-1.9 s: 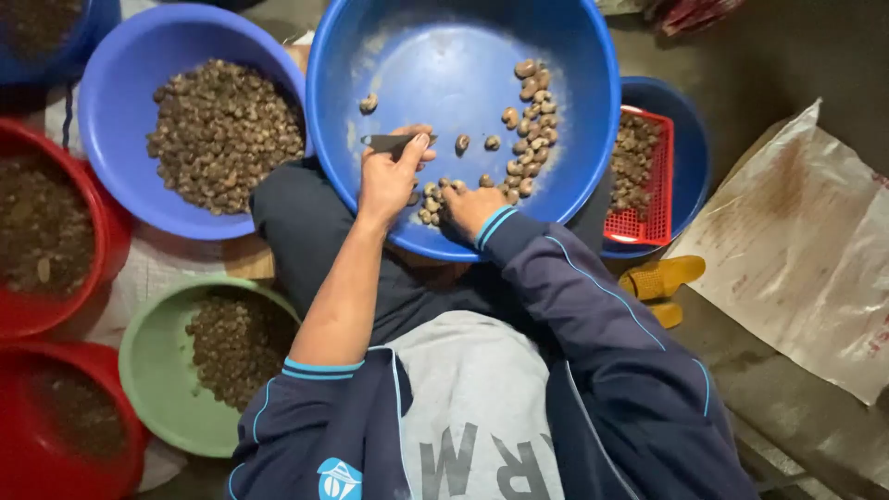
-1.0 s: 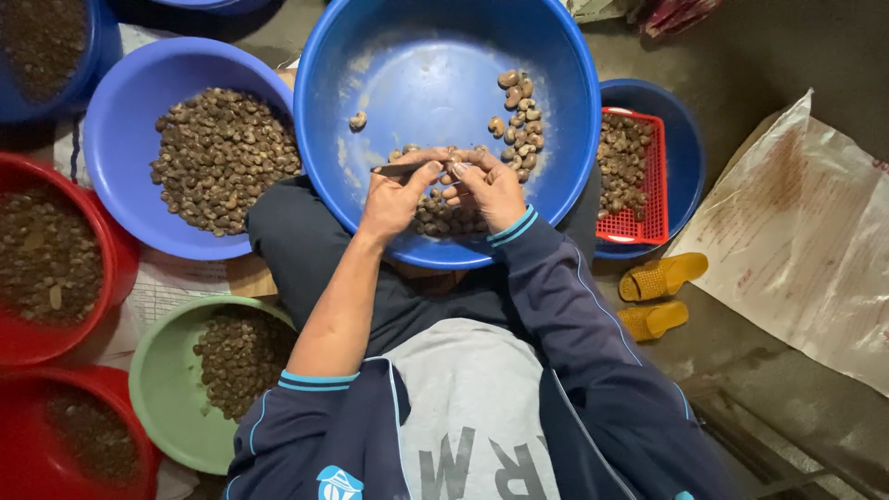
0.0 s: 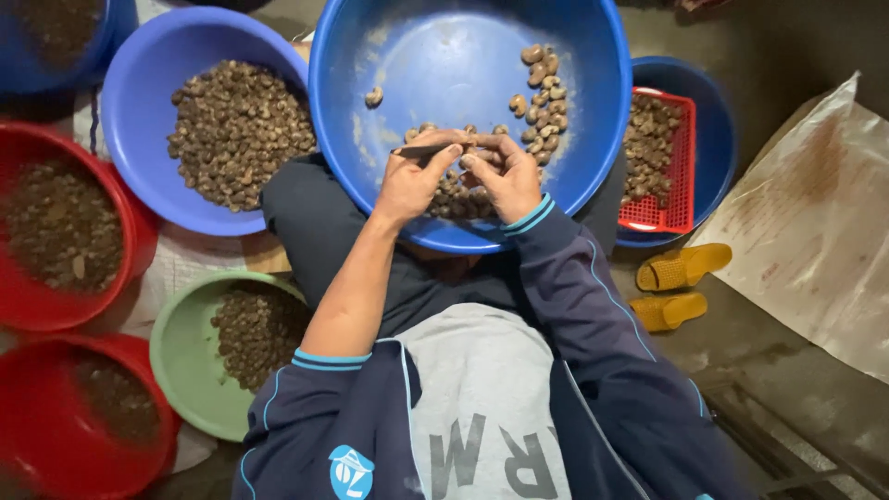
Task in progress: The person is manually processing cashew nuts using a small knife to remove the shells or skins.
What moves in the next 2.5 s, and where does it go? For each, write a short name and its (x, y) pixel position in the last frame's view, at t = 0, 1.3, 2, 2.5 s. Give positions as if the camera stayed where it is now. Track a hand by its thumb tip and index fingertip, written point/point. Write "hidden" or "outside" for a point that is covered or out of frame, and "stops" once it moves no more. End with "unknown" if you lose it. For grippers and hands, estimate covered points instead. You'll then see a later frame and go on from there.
small dark knife: (425, 150) (408, 135) (427, 152) (428, 151)
left hand: (461, 147)/(467, 138) (438, 136)/(441, 128) (463, 150)/(470, 140) (462, 148)/(469, 140)
right hand: (470, 160)/(474, 140) (479, 198)/(476, 179) (478, 151)/(481, 132) (483, 150)/(480, 139)

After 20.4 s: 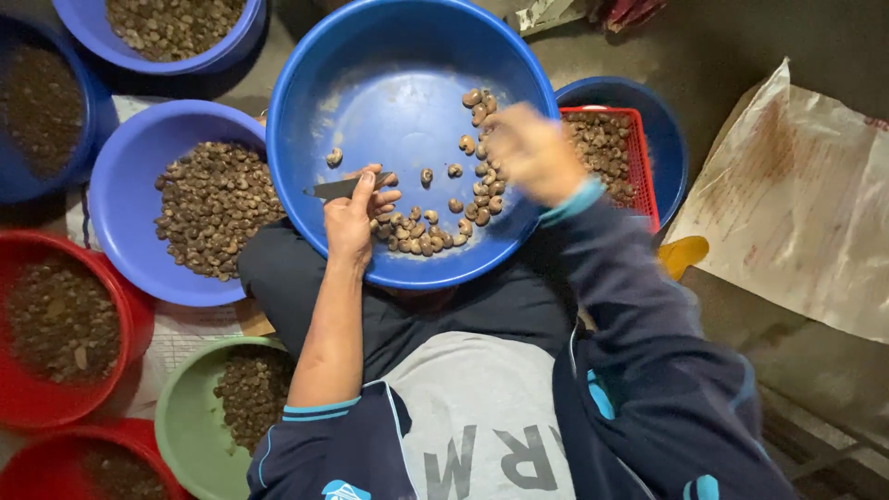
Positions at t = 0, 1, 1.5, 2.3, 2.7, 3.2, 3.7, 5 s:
small dark knife: (342, 187) (372, 191) (369, 191) (364, 186) (359, 186) (358, 188) (358, 188) (373, 195)
cashew nut: hidden (415, 184) (413, 182) (600, 150) hidden hidden hidden hidden
left hand: (369, 176)/(376, 169) (400, 184)/(401, 177) (400, 182)/(403, 176) (392, 178)/(395, 171) (386, 177)/(390, 171) (386, 177)/(389, 172) (385, 178)/(390, 172) (404, 188)/(407, 183)
right hand: (505, 146)/(501, 143) (416, 190)/(419, 174) (414, 190)/(420, 175) (594, 151)/(608, 146) (556, 155)/(557, 141) (435, 239)/(435, 223) (432, 241)/(430, 232) unknown

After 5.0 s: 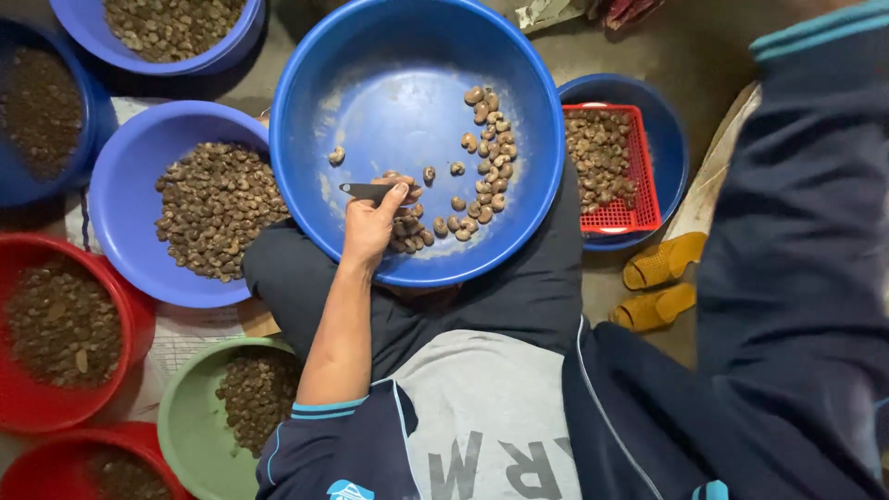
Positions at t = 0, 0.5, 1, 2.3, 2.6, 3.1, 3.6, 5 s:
small dark knife: (372, 192) (370, 194) (367, 191) (378, 191) (379, 193) (383, 193) (381, 194) (338, 185)
left hand: (404, 185)/(407, 180) (403, 188)/(408, 184) (397, 187)/(404, 180) (409, 183)/(412, 178) (409, 184)/(411, 176) (413, 186)/(414, 178) (408, 186)/(411, 178) (361, 172)/(362, 160)

